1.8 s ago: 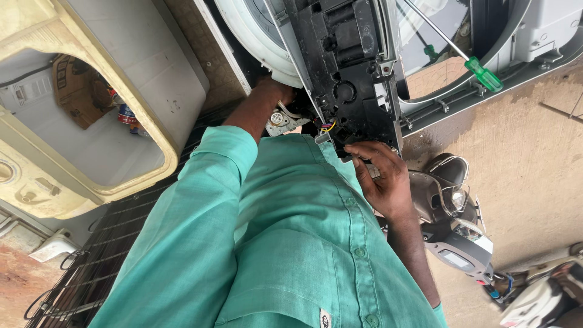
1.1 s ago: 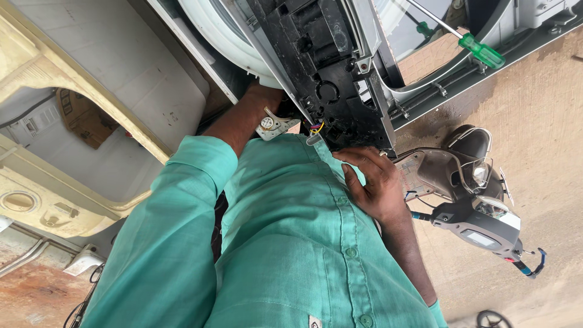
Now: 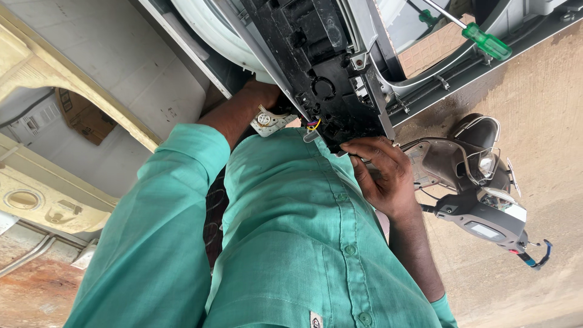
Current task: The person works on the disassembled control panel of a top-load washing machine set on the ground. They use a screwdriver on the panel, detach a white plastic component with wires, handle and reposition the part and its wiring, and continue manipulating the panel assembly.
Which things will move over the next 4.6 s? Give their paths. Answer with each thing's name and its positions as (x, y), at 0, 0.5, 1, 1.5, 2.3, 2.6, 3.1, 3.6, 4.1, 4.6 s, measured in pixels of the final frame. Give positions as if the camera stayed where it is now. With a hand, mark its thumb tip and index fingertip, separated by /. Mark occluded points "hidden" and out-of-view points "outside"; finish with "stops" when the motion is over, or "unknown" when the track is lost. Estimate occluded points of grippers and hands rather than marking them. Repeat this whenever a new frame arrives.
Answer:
left hand: (290, 105)/(292, 89) (293, 92)/(297, 72) (293, 98)/(298, 78) (299, 91)/(301, 75) (295, 91)/(296, 71) (287, 94)/(295, 84) (295, 90)/(302, 78) (294, 92)/(301, 82) (291, 92)/(294, 87) (282, 91)/(280, 87)
right hand: (348, 158)/(345, 148) (347, 159)/(344, 148) (345, 162)/(342, 150) (346, 162)/(343, 149) (343, 163)/(340, 150) (342, 163)/(339, 151) (339, 166)/(333, 152) (340, 169)/(335, 154) (342, 167)/(338, 154) (338, 168)/(332, 154)

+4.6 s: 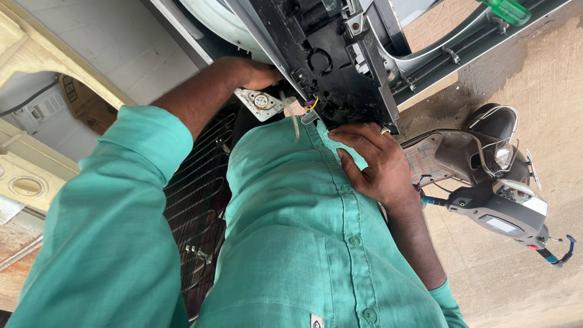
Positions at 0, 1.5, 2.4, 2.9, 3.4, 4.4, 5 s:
white round plastic pressure sensor: hidden hidden hidden hidden hidden (337, 134) (375, 216)
white plastic ring cover: hidden hidden hidden hidden hidden (339, 137) (380, 220)
left hand: (283, 76)/(282, 73) (231, 33)/(231, 25) (258, 124)/(256, 113) unknown
right hand: (338, 151)/(332, 136) (398, 71)/(388, 49) unknown

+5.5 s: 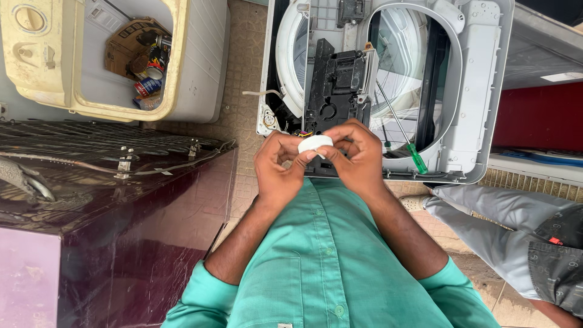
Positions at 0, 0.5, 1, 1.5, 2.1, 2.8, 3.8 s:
white round plastic pressure sensor: (315, 144) (308, 139) (309, 138) (309, 140) (295, 141) hidden (286, 45)
white plastic ring cover: (315, 143) (308, 137) (310, 136) (309, 144) (313, 152) (341, 172) (216, 230)
left hand: (311, 151)/(301, 146) (305, 143)/(293, 142) (309, 141)/(301, 134) (304, 144)/(298, 138) (307, 154)/(300, 152) (296, 166)/(294, 156) (216, 224)/(221, 213)
right hand: (320, 148)/(326, 137) (312, 139)/(321, 131) (312, 141)/(315, 131) (316, 145)/(321, 138) (320, 152)/(322, 146) (344, 170)/(344, 161) (278, 66)/(277, 31)

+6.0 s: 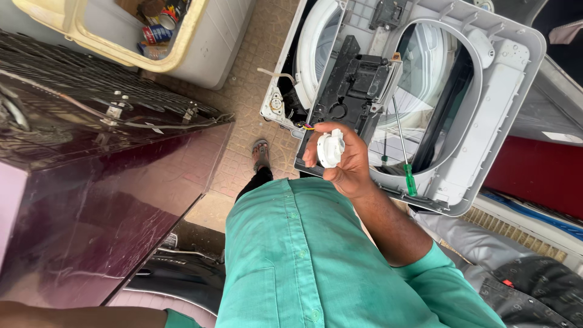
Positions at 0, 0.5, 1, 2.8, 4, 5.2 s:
white round plastic pressure sensor: (330, 149) (322, 151) (350, 156) hidden hidden hidden
right hand: (334, 174)/(319, 126) (321, 166)/(305, 126) (352, 157)/(366, 106) (417, 168)/(391, 134) (371, 175)/(347, 160) (369, 162)/(345, 148)

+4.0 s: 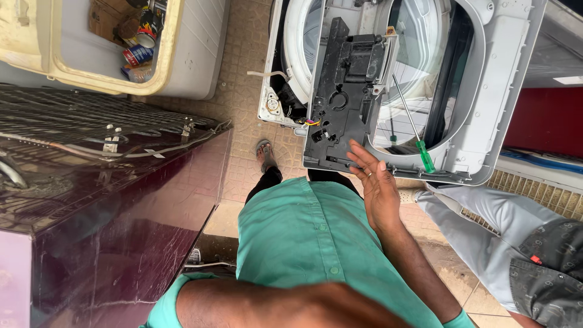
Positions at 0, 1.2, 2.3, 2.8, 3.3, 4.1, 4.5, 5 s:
white round plastic pressure sensor: hidden hidden hidden (378, 182) (406, 278) hidden hidden hidden
left hand: outside outside outside (385, 208)/(386, 164) (416, 303)/(450, 270) outside outside outside
right hand: (384, 161)/(357, 148) (380, 147)/(352, 137) (382, 140)/(352, 129) (379, 138)/(349, 128) (377, 138)/(347, 128) (379, 145)/(351, 135) (379, 144)/(351, 133) (382, 148)/(353, 137)

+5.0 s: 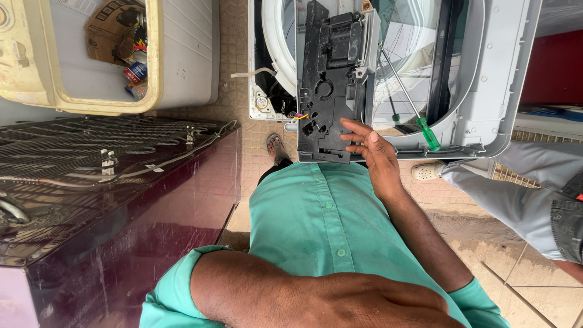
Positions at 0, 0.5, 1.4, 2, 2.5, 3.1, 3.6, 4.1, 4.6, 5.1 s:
white round plastic pressure sensor: hidden hidden hidden (283, 216) (218, 184) (201, 176) (223, 166) (221, 122) (234, 118) (238, 115)
thin translucent hose: (252, 73) (252, 73) (252, 73) (252, 73) (252, 73) (252, 73) (252, 73) (252, 73) (251, 100) (254, 102)
left hand: outside outside outside (310, 221)/(301, 213) (214, 182)/(225, 174) (192, 176)/(206, 174) (211, 158)/(232, 158) (225, 121)/(220, 111) (254, 123)/(238, 106) (255, 116)/(239, 106)
right hand: (376, 133)/(347, 124) (373, 131)/(345, 122) (375, 137)/(347, 127) (346, 166)/(331, 154) (230, 273)/(207, 235) (198, 198)/(176, 164) (283, 101)/(276, 75) (271, 108)/(259, 88) (260, 103)/(259, 100) (260, 104)/(264, 105)

